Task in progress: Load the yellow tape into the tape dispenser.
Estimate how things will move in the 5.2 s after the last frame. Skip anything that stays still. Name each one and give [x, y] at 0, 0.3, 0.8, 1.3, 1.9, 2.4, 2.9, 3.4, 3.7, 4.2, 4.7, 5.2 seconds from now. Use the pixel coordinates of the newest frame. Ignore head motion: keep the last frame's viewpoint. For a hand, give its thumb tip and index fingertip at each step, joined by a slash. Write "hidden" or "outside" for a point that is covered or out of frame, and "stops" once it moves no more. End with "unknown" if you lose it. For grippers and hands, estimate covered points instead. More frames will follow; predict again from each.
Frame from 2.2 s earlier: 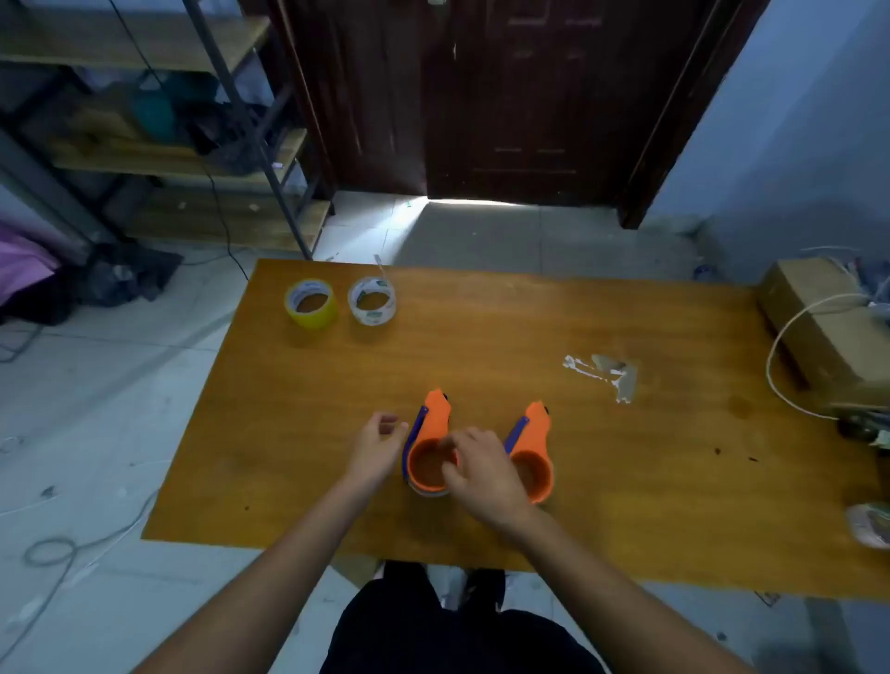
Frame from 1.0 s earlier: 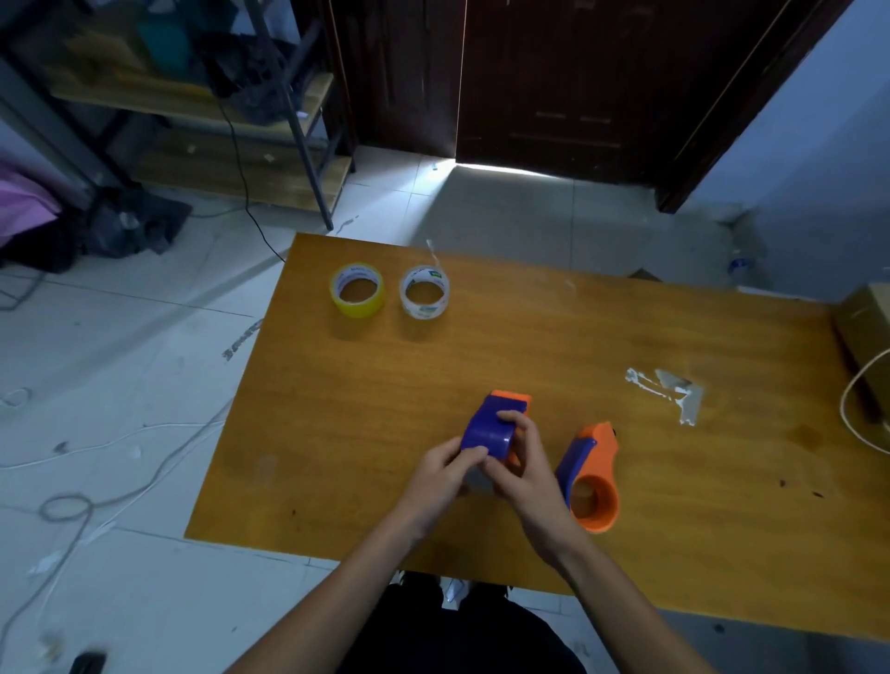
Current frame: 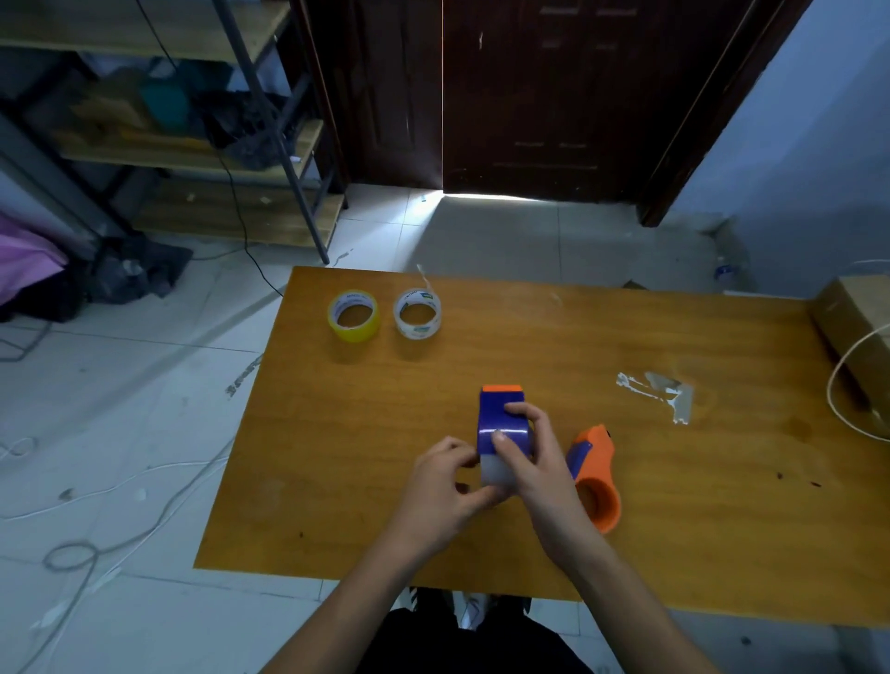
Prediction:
orange and blue tape dispenser: [503, 427] [516, 448] [497, 451] [496, 448] [509, 449] [519, 450] [535, 426] [561, 438] [560, 458] [568, 466] [578, 443] [549, 425]
yellow tape roll: [353, 315] [353, 315] [353, 315] [353, 314] [433, 417] [459, 448] [457, 437] [457, 437] [457, 437] [468, 452] [538, 445] [540, 466]
white tape core with green lining: [498, 468] hidden hidden hidden hidden [500, 468] [515, 432] [499, 399] [399, 401] [394, 412] stops
left hand: [508, 484]/[497, 454] [460, 503]/[458, 487] [382, 357]/[369, 335] [347, 334]/[358, 336] [434, 461]/[442, 448] [468, 482]/[467, 467] [538, 472]/[514, 434] [500, 460]/[487, 432] [392, 437]/[398, 421] [483, 493]/[470, 405] [536, 508]/[502, 395] [538, 529]/[524, 407]
right hand: [496, 436]/[504, 410] [476, 482]/[487, 446] [499, 452]/[501, 427] [487, 483]/[483, 450] [477, 491]/[476, 454] [508, 464]/[513, 438] [547, 432]/[545, 404] [607, 410]/[567, 414] [614, 435]/[585, 440] [617, 445]/[598, 433] [620, 419]/[604, 398] [576, 416]/[568, 394]

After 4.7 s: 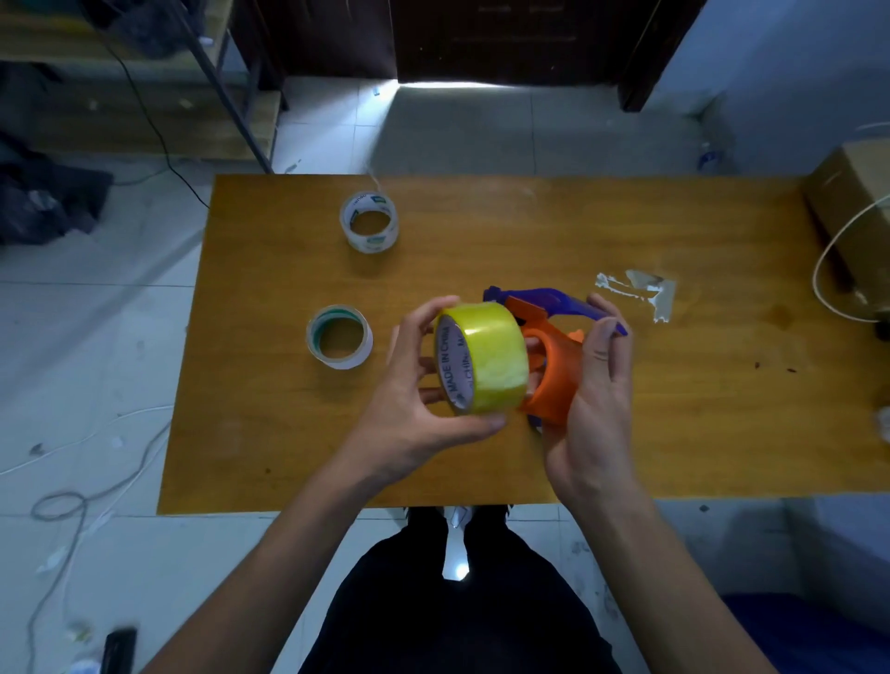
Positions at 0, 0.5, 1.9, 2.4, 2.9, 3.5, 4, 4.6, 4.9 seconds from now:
orange and blue tape dispenser: [553, 350] [519, 333] [506, 326] [514, 310] [529, 297] [528, 325] [555, 326] [548, 290] [516, 345]
yellow tape roll: [481, 357] [491, 388] [526, 344] [520, 325] [538, 312] [510, 338] [469, 281] [507, 355] [536, 434]
left hand: [507, 427]/[462, 303] [510, 449]/[489, 315] [504, 410]/[489, 372] [487, 389]/[475, 370] [499, 389]/[478, 361] [522, 346]/[514, 332] [459, 365]/[457, 332] [469, 414]/[511, 379] [498, 432]/[543, 394]
right hand: [602, 319]/[583, 297] [550, 319]/[542, 295] [558, 310]/[540, 298] [557, 317]/[555, 292] [575, 290]/[574, 273] [525, 307]/[536, 286] [596, 275]/[583, 278] [548, 273]/[568, 237] [521, 326]/[517, 295]

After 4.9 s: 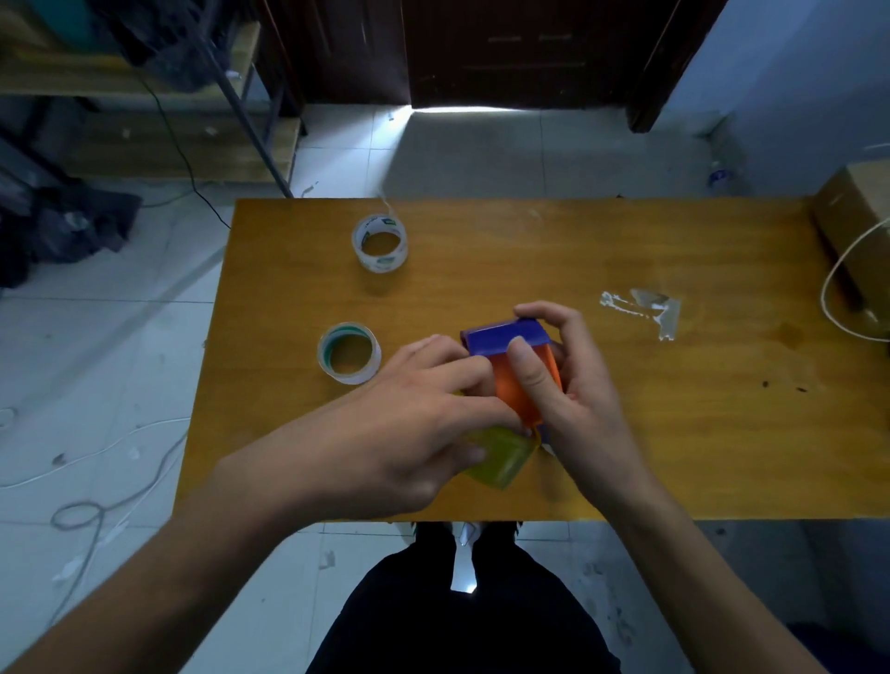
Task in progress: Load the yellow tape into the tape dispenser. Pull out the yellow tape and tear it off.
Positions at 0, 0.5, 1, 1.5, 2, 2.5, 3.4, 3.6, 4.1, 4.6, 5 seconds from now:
orange and blue tape dispenser: [513, 364] [505, 389] [519, 396] [507, 377] [533, 338] [529, 331] [547, 321] [558, 321] [581, 322] [609, 332] [609, 371]
yellow tape roll: [498, 447] [481, 439] [481, 410] [502, 413] [557, 365] [566, 361] [597, 358] [608, 356] [632, 352] [660, 368] [650, 422]
left hand: [495, 448]/[538, 411] [453, 364]/[470, 371] [421, 325]/[446, 370] [437, 329]/[466, 365] [495, 402]/[498, 371] [495, 370]/[489, 341] [403, 324]/[410, 328] unknown
right hand: [517, 347]/[514, 316] [518, 361]/[482, 365] [524, 360]/[511, 351] [515, 351]/[503, 346] [608, 313]/[574, 315] [582, 332]/[587, 339] [629, 331]/[620, 345] unknown

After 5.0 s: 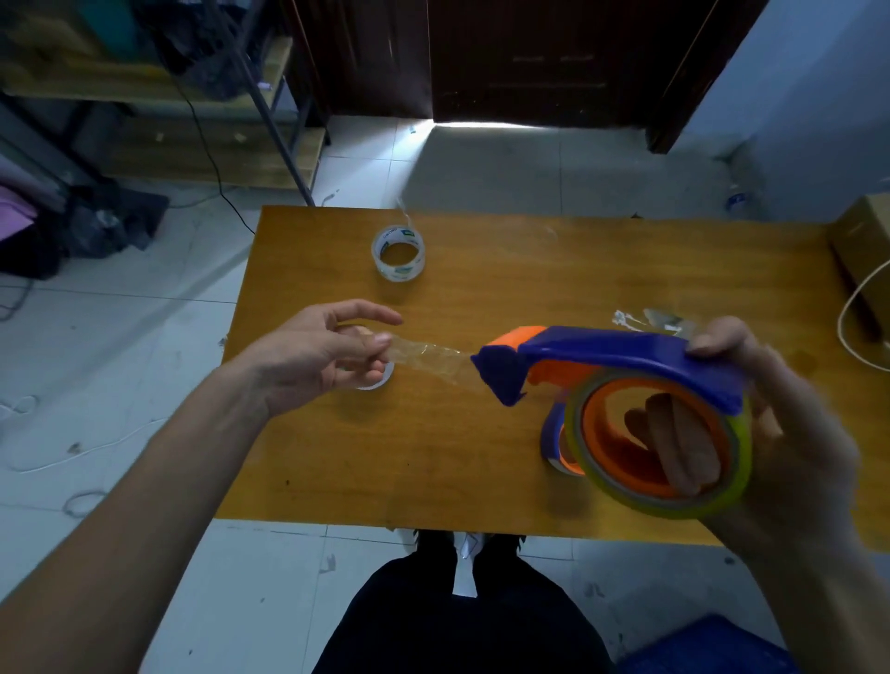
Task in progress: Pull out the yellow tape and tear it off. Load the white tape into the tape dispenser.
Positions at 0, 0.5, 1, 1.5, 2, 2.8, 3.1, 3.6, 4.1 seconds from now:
orange and blue tape dispenser: [619, 389] [684, 413] [651, 442] [545, 393] [505, 376] [460, 387] [458, 392] [463, 405] [463, 405]
orange and blue tape dispenser: [559, 438] [559, 438] [559, 438] [559, 438] [559, 438] [559, 438] [559, 438] [565, 415] [545, 394]
yellow tape roll: [658, 442] [737, 482] [700, 506] [563, 447] [499, 420] hidden hidden [465, 426] [465, 426]
left hand: [389, 349]/[400, 328] [388, 345]/[397, 343] [368, 323]/[370, 322] [517, 369]/[536, 378] [492, 548]/[501, 467] [442, 510]/[425, 533] [426, 484]/[423, 505] [448, 448]/[452, 462] [416, 281]/[404, 248]
right hand: [718, 380]/[642, 383] [845, 359]/[756, 375] [718, 460]/[722, 423] [512, 398]/[521, 360] [514, 393]/[512, 360] [439, 413]/[472, 360] [422, 436]/[466, 370] [535, 451]/[557, 403] [547, 447]/[554, 426]

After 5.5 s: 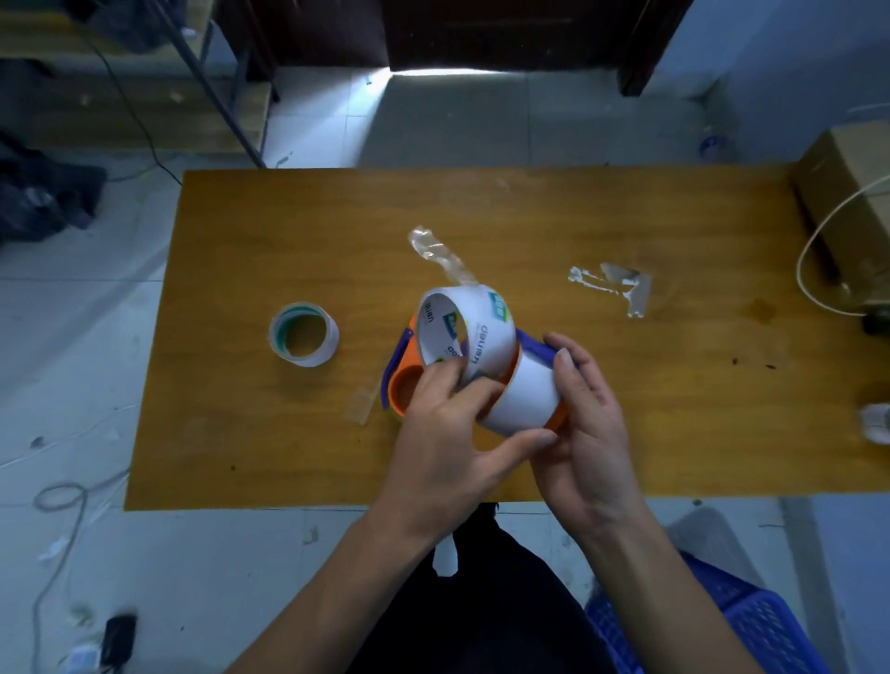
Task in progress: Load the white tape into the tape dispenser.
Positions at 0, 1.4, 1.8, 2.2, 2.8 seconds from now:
orange and blue tape dispenser: [542, 375] [428, 326] [402, 321] [403, 302] [429, 294]
white tape roll with printed logos: [466, 331] [288, 276] [302, 230] [240, 208] [199, 197]
plain white tape core: [523, 393] [355, 321] [328, 311] [296, 280] [290, 249]
left hand: [548, 425]/[510, 397] [356, 328]/[364, 337] [346, 337]/[348, 341] [336, 319]/[342, 322] [321, 304]/[314, 313]
right hand: [557, 354]/[543, 336] [461, 307]/[452, 270] [443, 310]/[436, 282] [461, 278]/[441, 257] [481, 282]/[463, 253]

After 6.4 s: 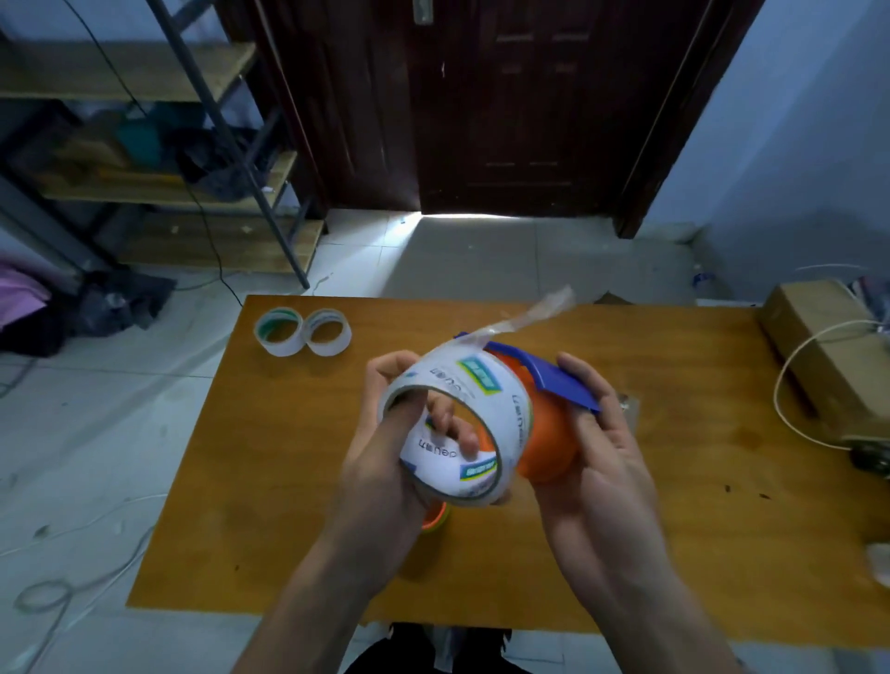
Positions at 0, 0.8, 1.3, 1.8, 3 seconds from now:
orange and blue tape dispenser: [545, 410] [512, 413] [516, 394] [512, 385] [580, 382]
white tape roll with printed logos: [456, 424] [494, 447] [520, 425] [521, 419] [419, 389]
left hand: [454, 387]/[446, 364] [492, 431]/[481, 375] [434, 459]/[450, 428] [488, 479]/[474, 463] [426, 419]/[421, 396]
right hand: [569, 403]/[553, 358] [532, 412]/[513, 372] [569, 396]/[552, 362] [582, 386]/[545, 359] [628, 351]/[615, 324]

